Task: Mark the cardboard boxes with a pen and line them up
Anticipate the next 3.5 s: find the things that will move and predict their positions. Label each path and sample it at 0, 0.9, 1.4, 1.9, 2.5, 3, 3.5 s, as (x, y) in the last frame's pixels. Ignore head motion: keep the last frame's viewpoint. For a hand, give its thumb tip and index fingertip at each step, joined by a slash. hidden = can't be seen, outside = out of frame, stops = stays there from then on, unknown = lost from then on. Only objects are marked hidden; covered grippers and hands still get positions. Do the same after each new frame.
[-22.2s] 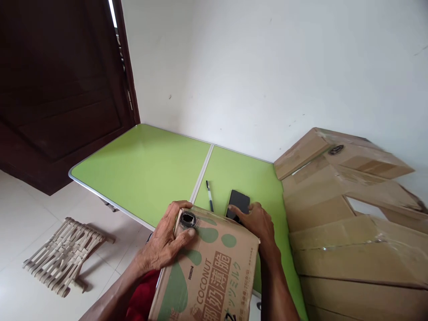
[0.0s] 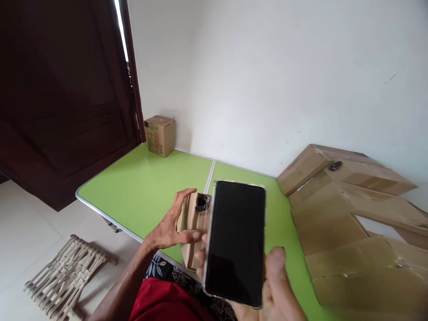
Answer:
black smartphone: (236, 243) (274, 249) (265, 229) (264, 233) hidden hidden hidden
plain cardboard box with corner hole: (195, 227) (212, 231) (218, 224) (215, 216) (165, 178) (152, 142) (156, 142)
left hand: (200, 237)/(196, 191) (194, 230)/(192, 189) (193, 219)/(192, 186) (193, 213)/(192, 184) (150, 187)/(144, 175) (160, 157)/(144, 153) (153, 149)/(140, 147)
right hand: (263, 240)/(219, 233) (313, 248)/(256, 240) (279, 222)/(269, 228) (267, 231)/(266, 238) (166, 200)/(186, 178) (158, 158)/(163, 154) (163, 165)/(165, 159)

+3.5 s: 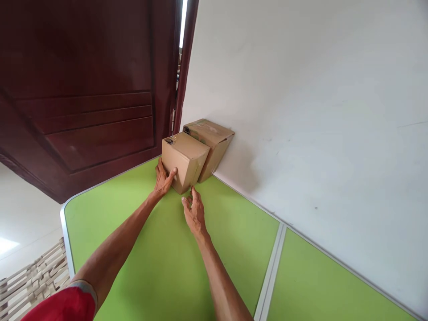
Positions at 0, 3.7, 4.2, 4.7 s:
plain cardboard box with corner hole: (183, 161) (176, 170) stops

